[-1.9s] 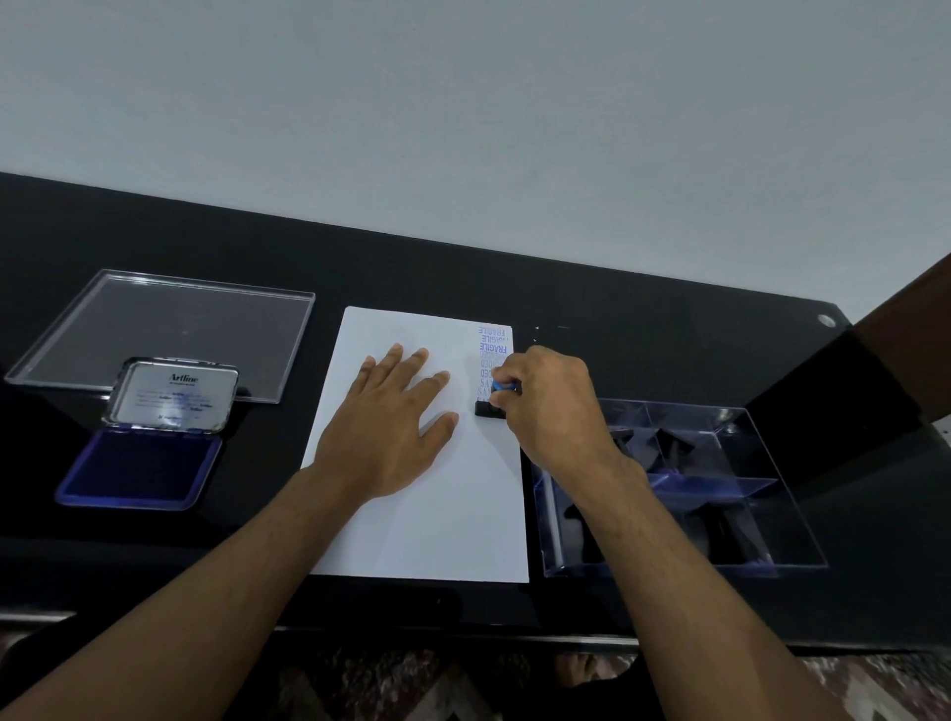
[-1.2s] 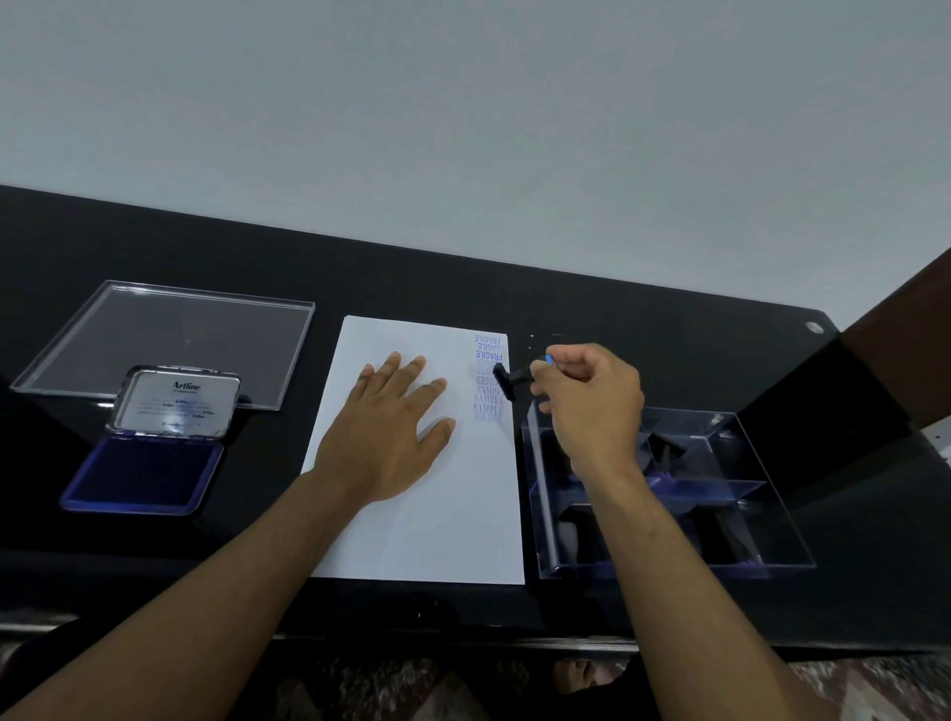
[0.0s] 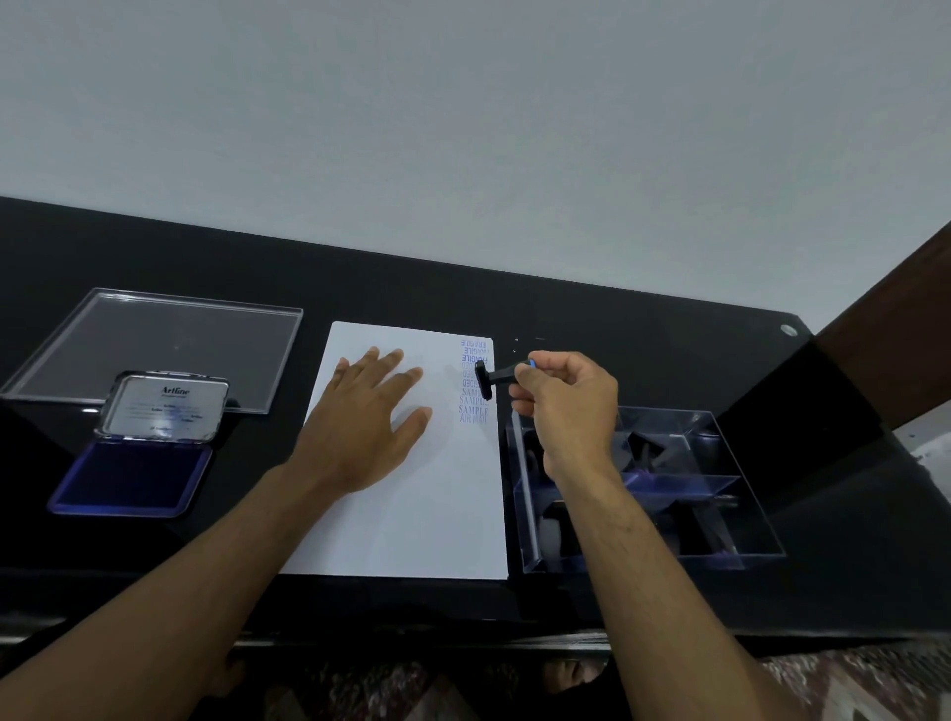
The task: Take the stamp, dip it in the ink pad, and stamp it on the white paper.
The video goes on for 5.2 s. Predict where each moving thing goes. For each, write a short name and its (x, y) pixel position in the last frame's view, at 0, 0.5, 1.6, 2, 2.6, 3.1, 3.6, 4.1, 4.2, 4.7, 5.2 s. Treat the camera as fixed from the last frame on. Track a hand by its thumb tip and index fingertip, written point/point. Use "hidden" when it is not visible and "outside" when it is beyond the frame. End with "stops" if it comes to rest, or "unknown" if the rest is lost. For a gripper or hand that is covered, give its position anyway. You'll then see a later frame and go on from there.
black stamp with blue cap: (499, 376) (337, 395) (96, 454) (97, 456) (99, 459) (99, 459) (114, 453) (285, 416) (325, 419) (475, 414) (488, 409)
left hand: (423, 409)/(416, 368) (268, 451)/(255, 394) (54, 522)/(43, 469) (57, 518)/(41, 466) (62, 518)/(44, 468) (61, 518)/(42, 468) (53, 518)/(40, 458) (225, 469)/(203, 408) (267, 466)/(251, 402) (422, 448)/(410, 390) (440, 432)/(432, 389)
right hand: (524, 368)/(530, 360) (364, 377)/(368, 361) (86, 444)/(85, 419) (92, 448)/(95, 427) (91, 454)/(96, 435) (98, 453)/(103, 445) (108, 450)/(106, 422) (279, 412)/(278, 386) (327, 408)/(327, 384) (486, 405)/(485, 388) (493, 398)/(497, 381)

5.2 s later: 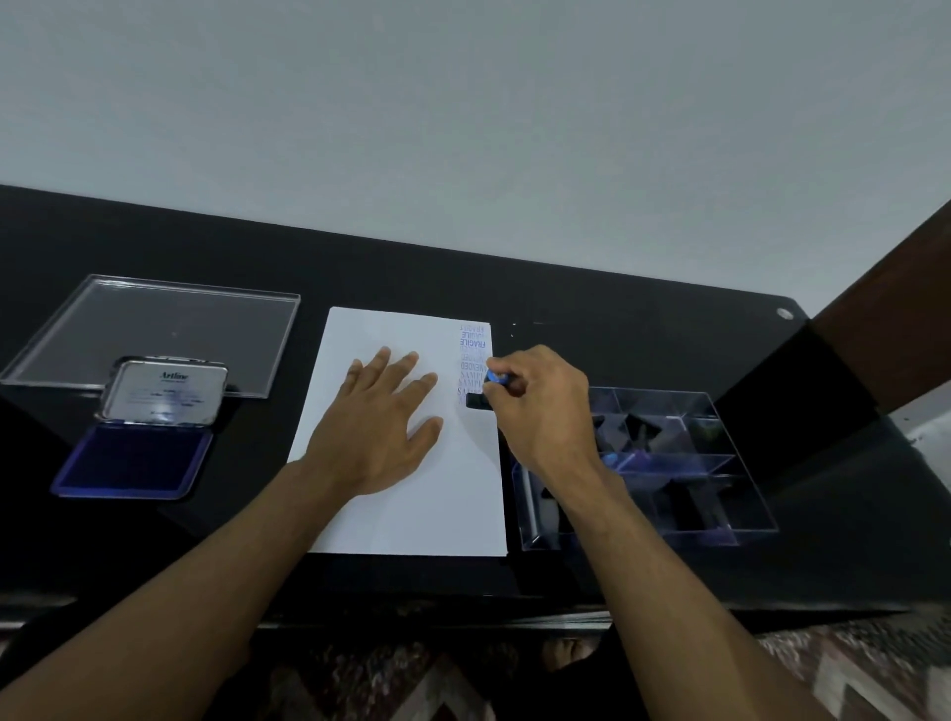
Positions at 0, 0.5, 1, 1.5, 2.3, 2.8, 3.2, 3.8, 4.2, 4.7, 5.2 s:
black stamp with blue cap: (486, 391) (475, 397) (474, 400) (473, 401) (474, 401) (475, 400) (501, 371) (509, 373) (508, 374) (492, 376) (329, 393)
left hand: (438, 415)/(430, 373) (438, 414)/(431, 373) (438, 412)/(430, 373) (438, 413)/(431, 373) (438, 413)/(430, 372) (438, 412)/(430, 372) (437, 415)/(430, 374) (437, 414)/(430, 374) (437, 414)/(430, 373) (436, 410)/(426, 361) (268, 457)/(255, 391)
right hand: (491, 380)/(494, 364) (478, 385)/(483, 366) (474, 388)/(479, 372) (476, 388)/(480, 376) (479, 388)/(481, 375) (478, 386)/(480, 374) (521, 357)/(522, 346) (537, 366)/(539, 356) (539, 365)/(540, 356) (520, 364)/(522, 354) (358, 373)/(355, 359)

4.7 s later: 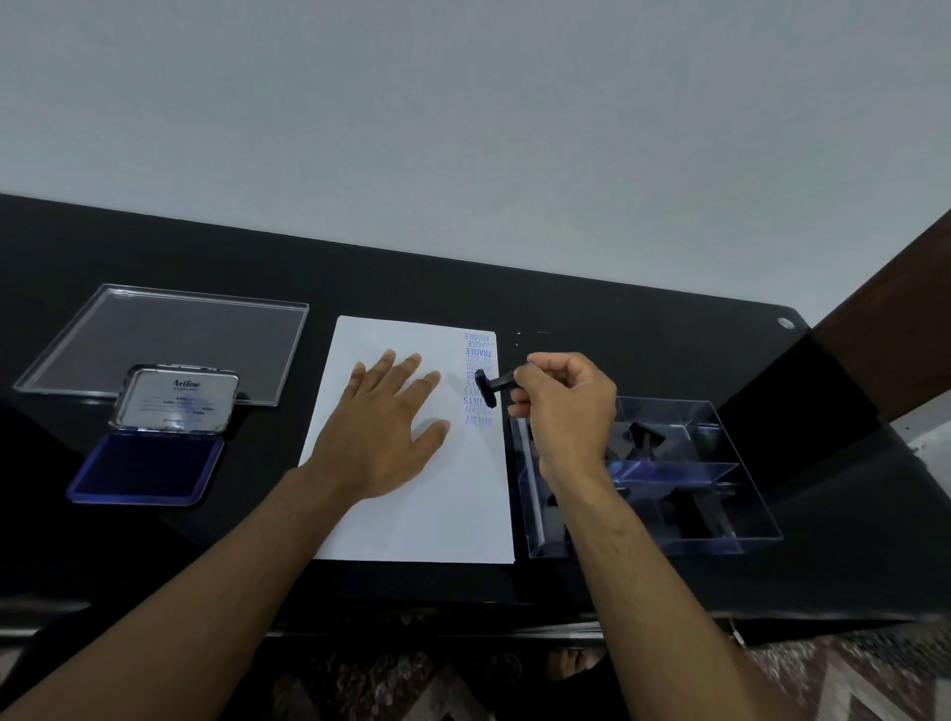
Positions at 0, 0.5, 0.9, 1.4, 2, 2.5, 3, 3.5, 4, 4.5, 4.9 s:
black stamp with blue cap: (499, 385) (341, 401) (167, 432) (110, 440) (116, 450) (114, 448) (111, 449) (152, 438) (358, 426) (492, 410) (492, 412)
left hand: (444, 418)/(434, 369) (281, 464)/(267, 399) (101, 496)/(75, 431) (74, 504)/(61, 445) (77, 503)/(66, 449) (76, 503)/(65, 450) (79, 504)/(67, 450) (101, 485)/(80, 424) (300, 444)/(284, 380) (425, 436)/(412, 381) (448, 424)/(437, 374)
right hand: (527, 373)/(529, 363) (369, 382)/(366, 368) (196, 415)/(186, 396) (112, 426)/(106, 404) (108, 443)/(108, 421) (103, 441)/(105, 425) (106, 441)/(109, 428) (150, 433)/(149, 395) (363, 415)/(357, 386) (501, 403)/(499, 384) (495, 402)/(495, 380)

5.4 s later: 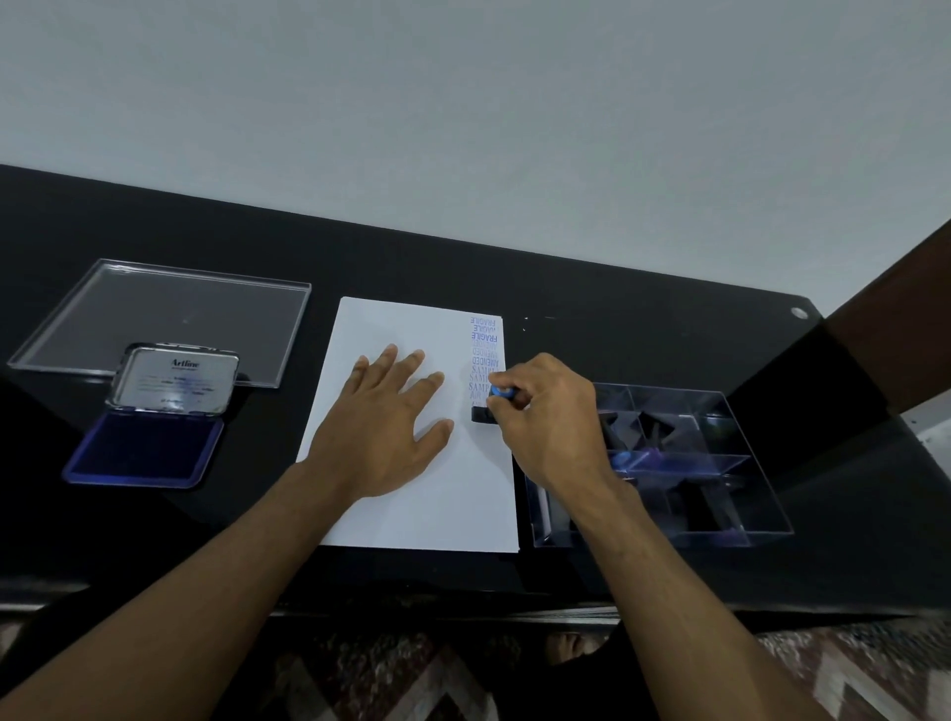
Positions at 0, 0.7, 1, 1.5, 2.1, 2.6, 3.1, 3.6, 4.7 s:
black stamp with blue cap: (490, 406) (487, 407) (485, 411) (487, 411) (487, 411) (487, 412) (513, 384) (517, 387) (709, 456)
left hand: (450, 416)/(438, 368) (450, 415)/(437, 367) (450, 414)/(437, 370) (449, 415)/(437, 369) (450, 415)/(438, 370) (449, 416)/(438, 369) (447, 416)/(438, 370) (446, 417)/(437, 370) (637, 450)/(625, 395)
right hand: (496, 393)/(497, 373) (489, 393)/(490, 375) (493, 388)/(493, 389) (494, 386)/(491, 382) (495, 385)/(488, 385) (493, 387)/(489, 390) (537, 365)/(534, 358) (548, 372)/(545, 363) (740, 458)/(739, 445)

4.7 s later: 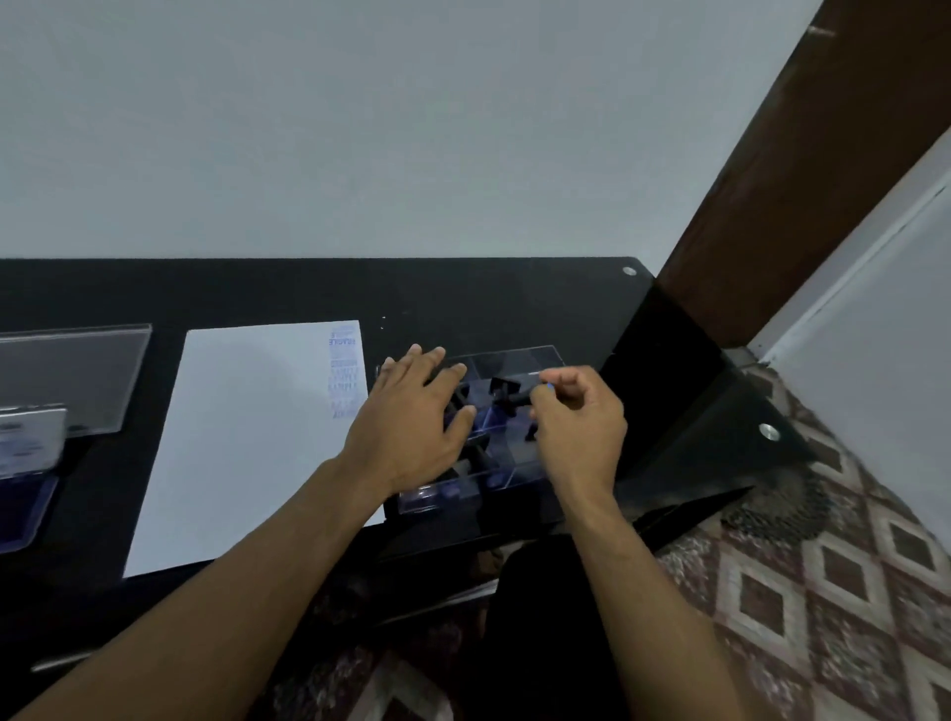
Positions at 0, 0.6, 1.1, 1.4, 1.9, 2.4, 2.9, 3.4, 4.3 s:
black stamp with blue cap: (526, 395) hidden hidden hidden hidden (526, 454) stops
black stamp with purple cap: (499, 401) (499, 401) (502, 392) (502, 388) (500, 368) (405, 365) (272, 413) (136, 441) outside
left hand: (468, 405)/(458, 363) (470, 400)/(464, 368) (464, 398)/(461, 369) (464, 400)/(457, 364) (461, 391)/(454, 358) (298, 422)/(290, 397) (236, 470)/(240, 439) (45, 516)/(41, 475) outside
right hand: (541, 389)/(538, 379) (533, 443)/(532, 445) (499, 415)/(493, 393) (499, 408)/(489, 421) (509, 384)/(504, 376) (411, 381)/(397, 355) (269, 421)/(247, 399) (113, 448)/(89, 417) outside

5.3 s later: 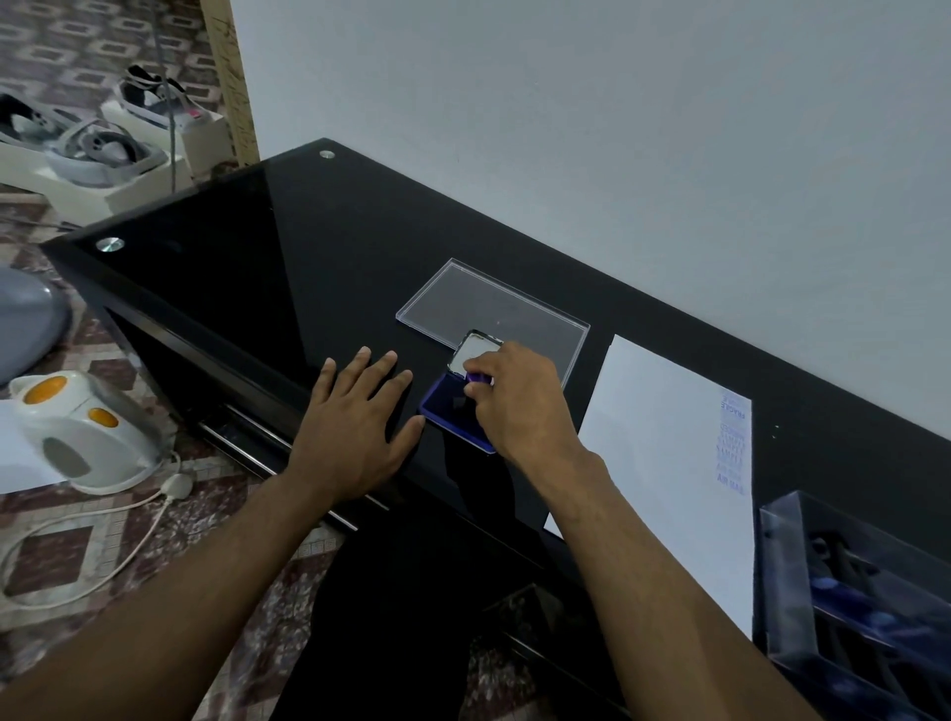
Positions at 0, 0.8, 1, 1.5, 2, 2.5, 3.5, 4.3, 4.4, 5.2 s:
black stamp with purple cap: (471, 387) (473, 388) (473, 386) (482, 386) (646, 433) (774, 475) (756, 485) stops
left hand: (420, 414)/(404, 371) (420, 414)/(404, 371) (421, 414)/(405, 372) (427, 411)/(411, 363) (593, 433)/(583, 382) (702, 477)/(690, 433) stops
right hand: (471, 387)/(466, 363) (471, 387)/(468, 363) (469, 387)/(467, 362) (476, 384)/(478, 352) (649, 430)/(652, 402) (782, 472)/(786, 453) (763, 475)/(763, 460) (755, 475)/(753, 459) stops

